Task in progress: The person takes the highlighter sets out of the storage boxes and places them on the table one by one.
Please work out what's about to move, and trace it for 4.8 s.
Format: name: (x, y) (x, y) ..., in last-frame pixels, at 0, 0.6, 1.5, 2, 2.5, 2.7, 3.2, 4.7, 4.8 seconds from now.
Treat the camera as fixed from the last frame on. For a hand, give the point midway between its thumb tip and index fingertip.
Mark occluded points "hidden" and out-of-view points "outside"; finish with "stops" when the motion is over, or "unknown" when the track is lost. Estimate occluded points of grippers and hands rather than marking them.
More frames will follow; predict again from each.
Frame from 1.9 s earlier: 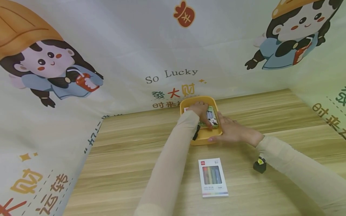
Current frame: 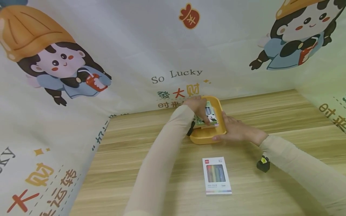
green panda highlighter box: (205, 114) (201, 114) (199, 115) (198, 116) (197, 118) (196, 119) (195, 121) (190, 131) (190, 132)
left hand: (201, 113) (198, 113) (195, 114) (194, 116) (193, 117) (192, 118) (191, 120) (187, 128) (187, 129)

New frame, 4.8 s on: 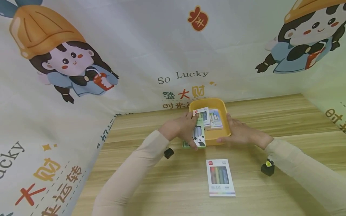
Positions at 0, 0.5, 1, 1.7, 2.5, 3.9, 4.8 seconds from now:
green panda highlighter box: (195, 133) (192, 136) (191, 139) (190, 142) (189, 149) (191, 157) (191, 164)
left hand: (192, 129) (190, 133) (189, 136) (188, 140) (187, 146) (189, 153) (189, 159)

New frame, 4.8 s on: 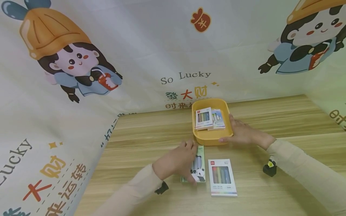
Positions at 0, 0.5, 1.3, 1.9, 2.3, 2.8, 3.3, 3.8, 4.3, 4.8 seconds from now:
green panda highlighter box: (193, 164) (193, 166) (195, 173) (197, 176) stops
left hand: (192, 159) (191, 162) (193, 169) (195, 171) (195, 172) (195, 172) (195, 173) (195, 173) (195, 173) (195, 166)

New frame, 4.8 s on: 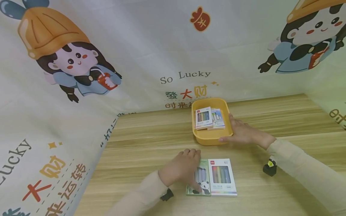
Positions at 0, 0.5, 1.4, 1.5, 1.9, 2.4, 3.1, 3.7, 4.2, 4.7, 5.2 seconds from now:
left hand: (195, 166) (197, 159) (199, 149) (199, 148) (199, 146) (199, 143) (201, 137) (200, 133) (201, 129) (202, 126) (202, 124)

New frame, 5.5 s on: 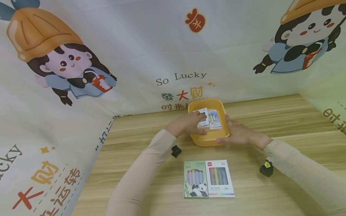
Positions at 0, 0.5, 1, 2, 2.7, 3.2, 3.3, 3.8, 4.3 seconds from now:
left hand: (200, 123) (201, 121) (201, 120) (201, 117) stops

